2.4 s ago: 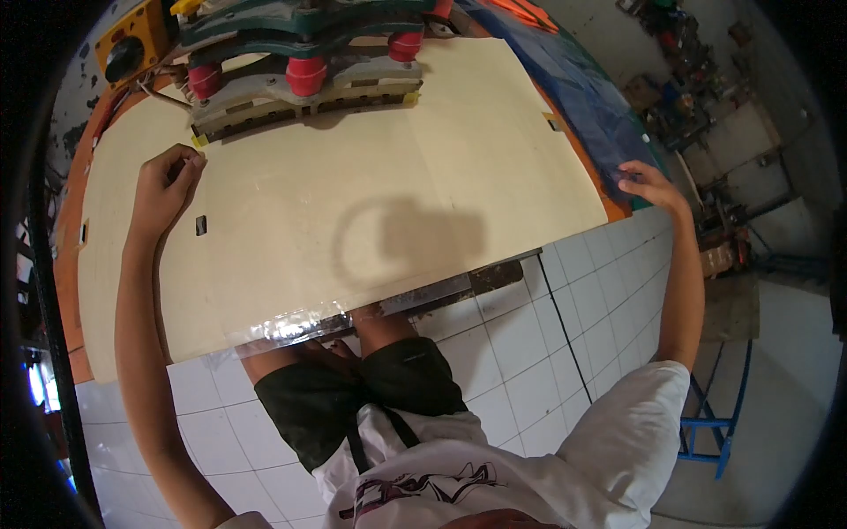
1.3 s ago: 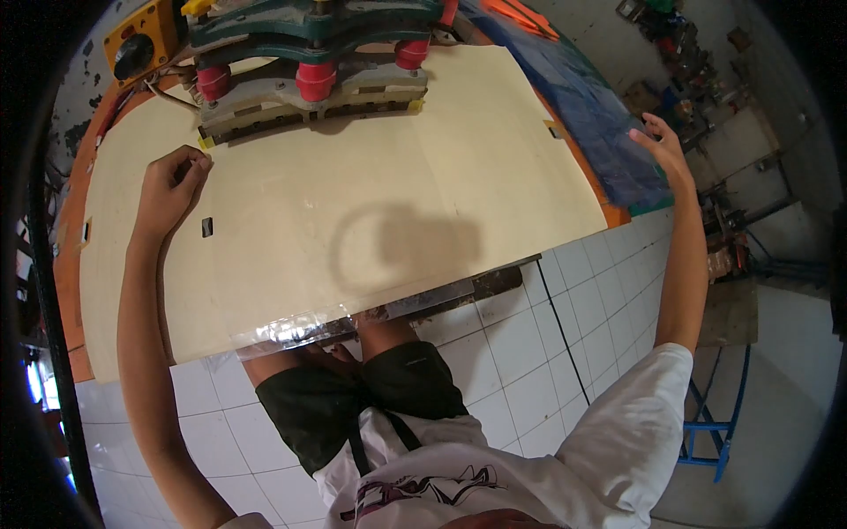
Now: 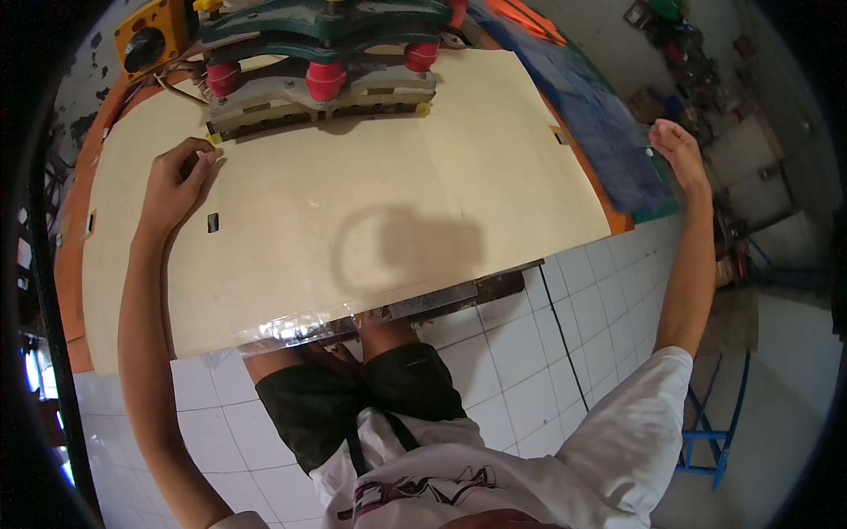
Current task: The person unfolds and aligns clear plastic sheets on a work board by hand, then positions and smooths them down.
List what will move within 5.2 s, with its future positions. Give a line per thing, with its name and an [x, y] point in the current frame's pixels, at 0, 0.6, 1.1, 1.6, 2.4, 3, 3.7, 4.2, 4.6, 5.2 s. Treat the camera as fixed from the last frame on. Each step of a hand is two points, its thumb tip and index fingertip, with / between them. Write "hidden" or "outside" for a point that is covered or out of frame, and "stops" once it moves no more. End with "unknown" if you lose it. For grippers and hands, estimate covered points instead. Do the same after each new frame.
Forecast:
clear plastic sheet: [598, 119] [606, 109] [587, 106] [553, 80] [423, 165] [342, 205] [294, 189] [217, 270] [209, 296] [229, 376]
left hand: [210, 154]/[206, 162] [605, 128]/[593, 68] [556, 86]/[556, 86] [517, 39]/[513, 37] [140, 329]/[139, 268] unknown
right hand: [662, 122]/[651, 125] [634, 101]/[630, 80] [575, 158]/[588, 136] [553, 109]/[565, 92] [553, 90]/[554, 86] [563, 89]/[570, 83] [549, 52]/[549, 55] outside [293, 441]/[166, 397] [348, 488]/[227, 432]

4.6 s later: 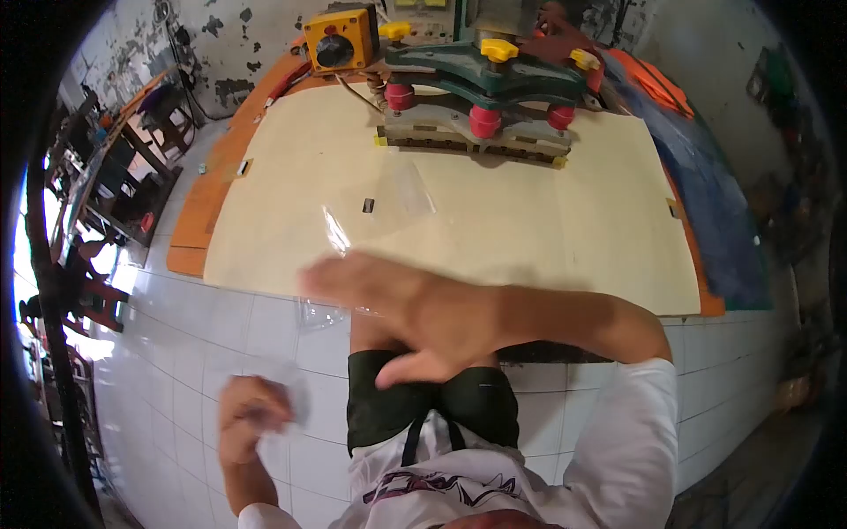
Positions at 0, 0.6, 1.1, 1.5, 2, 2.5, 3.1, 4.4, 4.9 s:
clear plastic sheet: [347, 258] [350, 324] [362, 322] [380, 298] [460, 266] [549, 279] [518, 260] [433, 254] [427, 245]
left hand: [267, 421]/[273, 417] [381, 458]/[386, 378] [499, 410]/[480, 370] [537, 355]/[552, 319] [613, 299]/[592, 285] [624, 195]/[571, 130] [409, 95]/[404, 110] [151, 186]/[160, 188] [137, 197]/[142, 198]
right hand: [382, 373]/[312, 288] [404, 428]/[341, 338] [491, 418]/[476, 382] [526, 396]/[533, 380] [665, 409]/[663, 392] [679, 383]/[669, 387] [679, 384]/[683, 368] [665, 260]/[670, 261] [637, 218]/[636, 219]

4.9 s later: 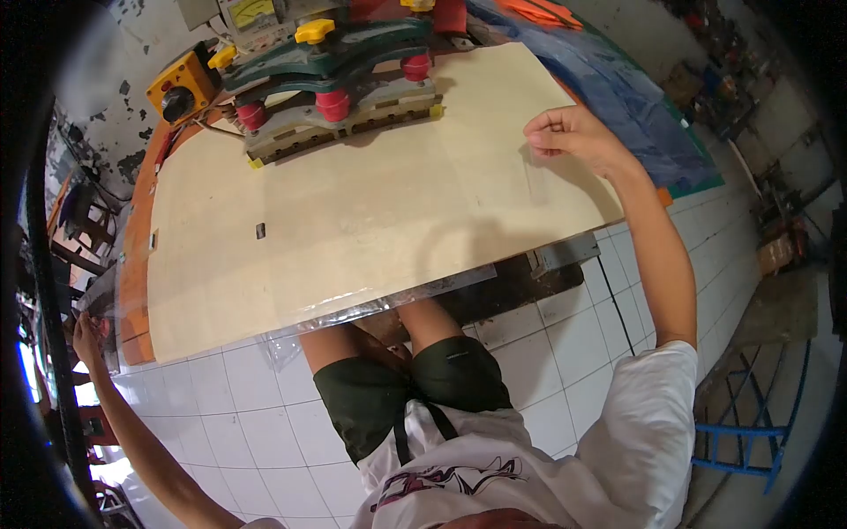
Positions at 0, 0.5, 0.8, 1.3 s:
clear plastic sheet: [331, 245] [325, 233] [324, 215] [335, 212]
left hand: [80, 311]/[85, 309] [124, 267]/[130, 273] [148, 238]/[151, 260] [196, 209]/[182, 216]
right hand: [532, 137]/[532, 139] [587, 113]/[580, 113] [582, 95]/[578, 96] [566, 97]/[570, 86]

